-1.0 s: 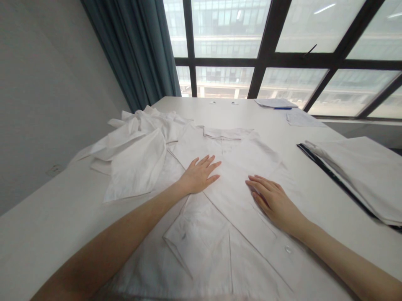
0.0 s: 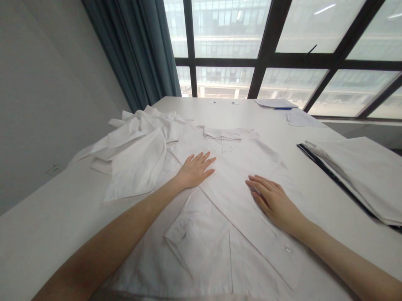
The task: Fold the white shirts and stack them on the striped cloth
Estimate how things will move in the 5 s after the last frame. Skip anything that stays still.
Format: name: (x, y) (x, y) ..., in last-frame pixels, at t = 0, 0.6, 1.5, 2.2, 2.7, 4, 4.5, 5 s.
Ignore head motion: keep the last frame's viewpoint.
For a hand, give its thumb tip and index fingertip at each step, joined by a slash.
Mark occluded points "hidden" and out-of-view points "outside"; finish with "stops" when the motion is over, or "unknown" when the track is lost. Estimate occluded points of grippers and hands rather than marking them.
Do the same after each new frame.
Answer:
left hand: (213, 170)/(214, 158) (208, 165)/(209, 154) (207, 164)/(207, 154) (207, 164)/(207, 154) (207, 164)/(207, 154) (207, 165)/(210, 156) (222, 183)/(227, 169) (210, 163)/(210, 151)

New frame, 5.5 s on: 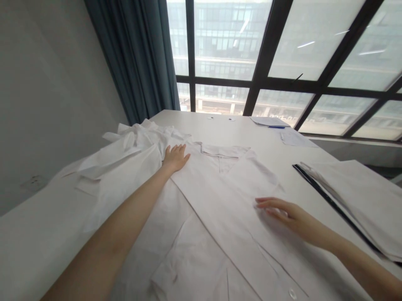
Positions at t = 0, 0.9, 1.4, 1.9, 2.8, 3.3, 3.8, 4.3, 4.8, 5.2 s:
white shirt: (217, 227) (219, 217) (219, 221) (225, 215) (225, 250) (222, 226) (225, 233) stops
left hand: (189, 154)/(185, 146) (183, 133)/(182, 135) (193, 146)/(189, 141) (179, 128)/(175, 125) (151, 189)/(153, 182) (167, 165)/(168, 164) (200, 298)/(200, 265) (183, 267)/(194, 261) outside/(192, 285) (160, 211)/(158, 207)
right hand: (266, 210)/(257, 206) (254, 138)/(254, 139) (253, 141)/(255, 140) (302, 150)/(302, 145) (306, 212)/(297, 202) (279, 183)/(272, 182) (268, 272)/(257, 260) (290, 275)/(275, 275) outside (300, 232)/(296, 219)

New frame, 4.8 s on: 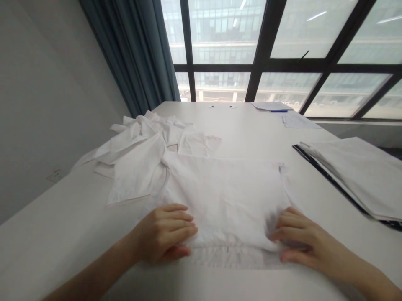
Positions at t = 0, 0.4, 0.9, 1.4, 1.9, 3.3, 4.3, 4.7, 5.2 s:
left hand: (191, 246)/(198, 235) (168, 186)/(166, 184) (166, 195)/(166, 184) (181, 206)/(180, 206) (189, 238)/(186, 243) (201, 253)/(189, 263) (205, 284)/(227, 257) (200, 250)/(211, 215) (203, 228)/(210, 200)
right hand: (280, 255)/(273, 247) (292, 197)/(290, 189) (294, 201)/(290, 191) (291, 208)/(290, 191) (276, 247)/(263, 242) (273, 257)/(249, 257) (276, 256)/(254, 224) (269, 238)/(254, 210) (270, 233)/(254, 215)

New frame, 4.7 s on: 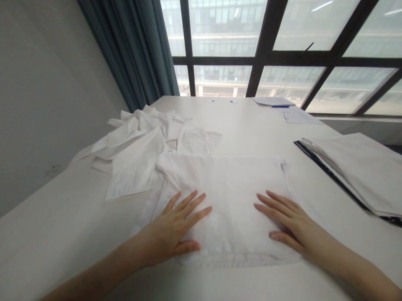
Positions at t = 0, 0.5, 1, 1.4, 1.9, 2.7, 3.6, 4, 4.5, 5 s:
left hand: (200, 245)/(211, 211) (203, 224)/(210, 196) (210, 183)/(214, 168) (183, 168)/(185, 157) (161, 154)/(165, 151) (162, 163)/(160, 156) (162, 165)/(162, 157) (161, 167)/(163, 158) (179, 180)/(185, 168) (179, 180)/(185, 168)
right hand: (269, 233)/(255, 206) (270, 228)/(255, 211) (248, 180)/(241, 169) (282, 171)/(278, 162) (287, 167)/(284, 164) (288, 167)/(286, 157) (286, 166)/(285, 160) (290, 169)/(284, 160) (280, 173)/(268, 165) (291, 168)/(284, 163)

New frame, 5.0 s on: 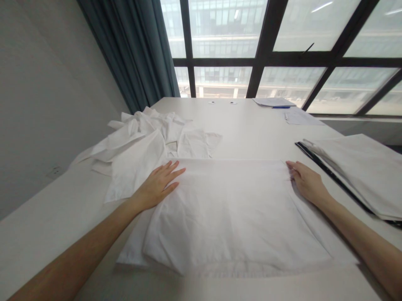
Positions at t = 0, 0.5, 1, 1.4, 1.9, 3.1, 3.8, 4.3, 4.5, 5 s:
left hand: (178, 182)/(184, 170) (177, 182)/(184, 170) (164, 168)/(167, 159) (159, 167)/(161, 159) (159, 169)/(162, 159) (170, 175)/(170, 163) (162, 156)/(168, 155) (164, 157)/(169, 154) stops
right hand: (292, 170)/(285, 165) (291, 171)/(284, 167) (293, 167)/(288, 163) (290, 166)/(291, 162) (289, 167)/(291, 160) (283, 177)/(283, 165) (277, 159)/(277, 161) (282, 159)/(278, 155) stops

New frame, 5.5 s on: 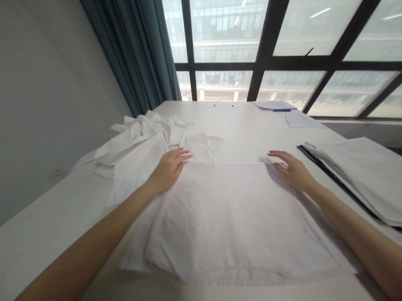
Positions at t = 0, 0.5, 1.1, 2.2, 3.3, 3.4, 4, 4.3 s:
left hand: (180, 164)/(192, 158) (198, 180)/(204, 169) (210, 169)/(212, 162) (226, 164)/(226, 161) (225, 162)/(223, 164) (224, 162)/(222, 164) (221, 158)/(219, 163) (219, 158)/(215, 164)
right hand: (274, 164)/(267, 157) (258, 176)/(252, 164) (257, 175)/(253, 163) (243, 165)/(237, 160) (231, 163)/(234, 168) (231, 162)/(234, 168) (233, 161)/(236, 167) (239, 159)/(243, 167)

